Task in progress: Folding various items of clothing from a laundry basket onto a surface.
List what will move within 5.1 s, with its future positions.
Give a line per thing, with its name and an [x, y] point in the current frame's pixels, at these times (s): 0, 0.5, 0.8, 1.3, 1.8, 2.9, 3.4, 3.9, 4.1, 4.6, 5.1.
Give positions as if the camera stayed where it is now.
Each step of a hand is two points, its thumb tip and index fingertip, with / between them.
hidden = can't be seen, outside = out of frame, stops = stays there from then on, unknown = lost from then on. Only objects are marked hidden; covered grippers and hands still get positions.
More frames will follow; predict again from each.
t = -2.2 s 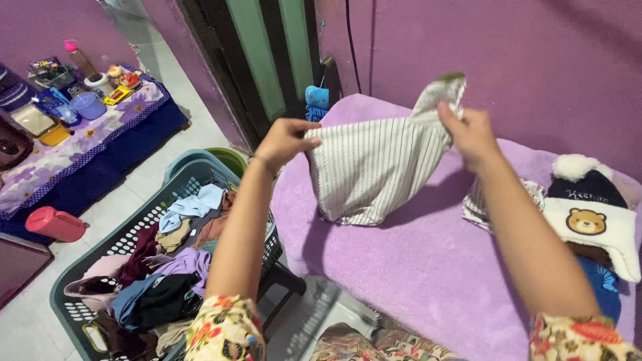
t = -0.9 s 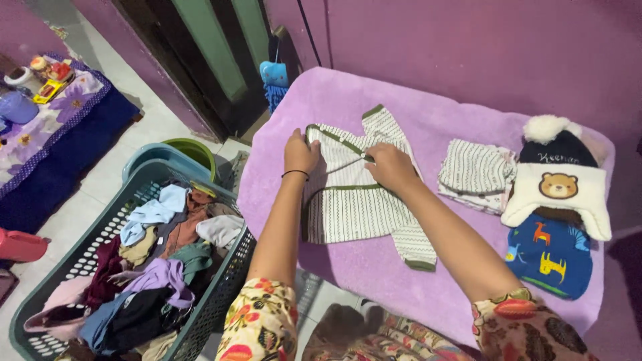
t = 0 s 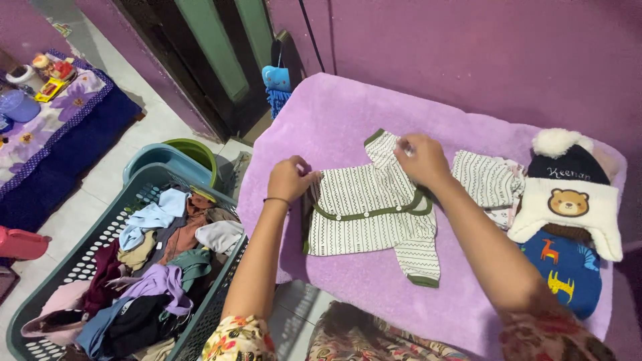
striped baby shirt with green trim: [369, 209] [365, 200] [366, 212] [368, 220] [367, 222] [346, 221] [324, 221] [327, 228] [336, 216] [489, 161] [494, 166]
left hand: [315, 170]/[307, 164] [312, 172]/[305, 162] [305, 222]/[307, 216] [351, 219]/[357, 206] [381, 266]/[398, 250] [366, 203]/[372, 209] [310, 226]/[311, 231] [310, 231]/[300, 231] [318, 213]/[298, 195] [459, 154]/[465, 135] [468, 166]/[469, 149]
right hand: [395, 152]/[399, 147] [396, 135]/[394, 131] [427, 228]/[420, 214] [384, 215]/[383, 195] [432, 249]/[412, 243] [388, 219]/[393, 197] [326, 241]/[314, 225] [343, 220]/[360, 197] [354, 216]/[362, 213] [519, 154]/[516, 145] [475, 172]/[478, 144]

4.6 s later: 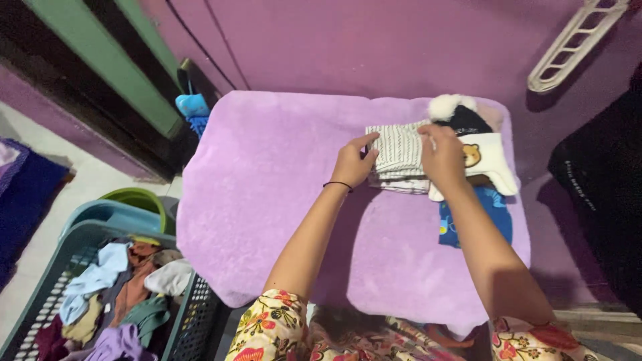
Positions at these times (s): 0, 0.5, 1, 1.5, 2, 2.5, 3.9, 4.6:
striped baby shirt with green trim: [399, 150] [408, 154] [425, 160] stops
left hand: [377, 149]/[378, 131] [391, 158]/[389, 141] [328, 150]/[313, 125] [172, 256]/[143, 244] outside outside [86, 319]/[86, 306] [95, 312]/[70, 321]
right hand: [425, 138]/[420, 130] [395, 162]/[393, 136] [327, 151]/[321, 126] [170, 258]/[149, 242] [121, 357]/[97, 357] outside [74, 275]/[74, 277] [114, 286]/[82, 244]

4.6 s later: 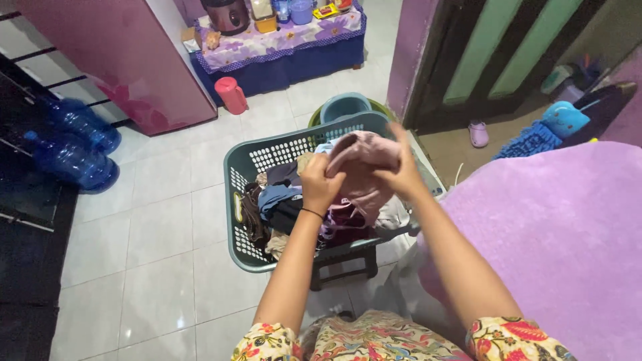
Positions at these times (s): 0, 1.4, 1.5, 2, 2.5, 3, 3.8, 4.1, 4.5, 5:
pink padded bra: [363, 168] outside outside outside outside outside hidden hidden hidden hidden
left hand: [341, 169]/[332, 160] outside outside outside outside outside outside outside outside [535, 242]/[542, 201]
right hand: [375, 171]/[392, 126] outside outside outside outside unknown

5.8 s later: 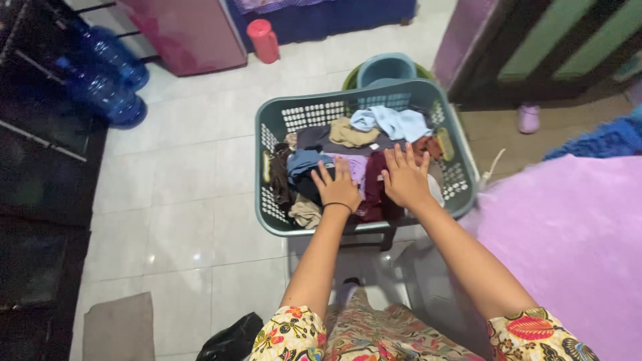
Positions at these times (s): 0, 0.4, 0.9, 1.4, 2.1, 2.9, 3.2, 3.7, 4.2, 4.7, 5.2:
dark brown tank top: [280, 175] [280, 175] [290, 167] [429, 161] outside outside [626, 342] outside outside outside outside
left hand: [356, 180]/[344, 155] [335, 207]/[324, 188] [315, 168]/[310, 163] [393, 134]/[401, 127] outside [581, 276]/[582, 267] [582, 243]/[612, 213] [631, 238]/[608, 234] [566, 213]/[595, 192] [556, 227]/[576, 255] [579, 248]/[587, 273]
right hand: [384, 172]/[388, 149] [358, 207]/[354, 183] [354, 184]/[345, 159] [433, 150]/[423, 138] outside [617, 320]/[616, 309] outside outside outside outside/[641, 291] outside

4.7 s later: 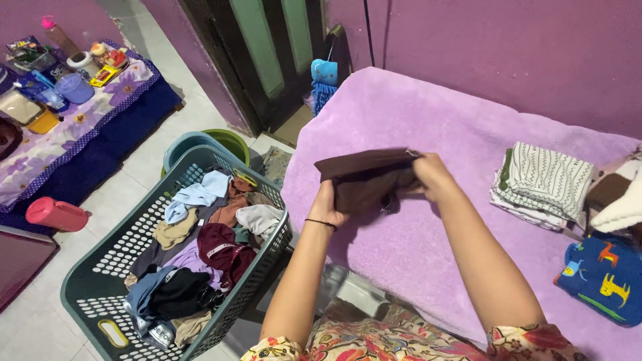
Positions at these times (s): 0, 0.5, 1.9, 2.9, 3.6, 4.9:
dark brown tank top: [369, 178] [405, 186] [378, 162] [380, 206] [390, 224] [372, 206]
left hand: [335, 166]/[358, 171] [340, 171]/[363, 178] [323, 160]/[304, 146] [335, 259]/[332, 254] [379, 168]/[354, 135] [316, 243]/[332, 236]
right hand: [409, 160]/[397, 160] [407, 168]/[397, 174] [443, 130]/[434, 130] [433, 231]/[451, 232] [366, 143]/[380, 136] [432, 231]/[422, 222]

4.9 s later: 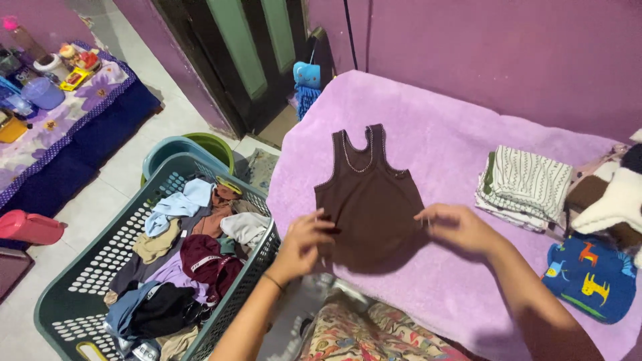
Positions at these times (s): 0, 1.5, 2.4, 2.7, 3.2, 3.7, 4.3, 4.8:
dark brown tank top: [368, 209] [365, 165] [380, 195] [378, 198] [500, 239] [521, 265] [511, 259] hidden
left hand: [313, 249]/[329, 240] [380, 155]/[367, 133] [363, 195]/[347, 172] [370, 193]/[373, 180] [479, 253]/[498, 197] [502, 258]/[522, 232] [473, 260]/[470, 221] [279, 226]/[269, 206]
right hand: [428, 232]/[418, 223] [376, 138]/[367, 132] [395, 188]/[394, 173] [379, 185]/[379, 170] [495, 248]/[523, 210] [526, 263]/[542, 241] [485, 249]/[502, 227] [284, 213]/[283, 190]

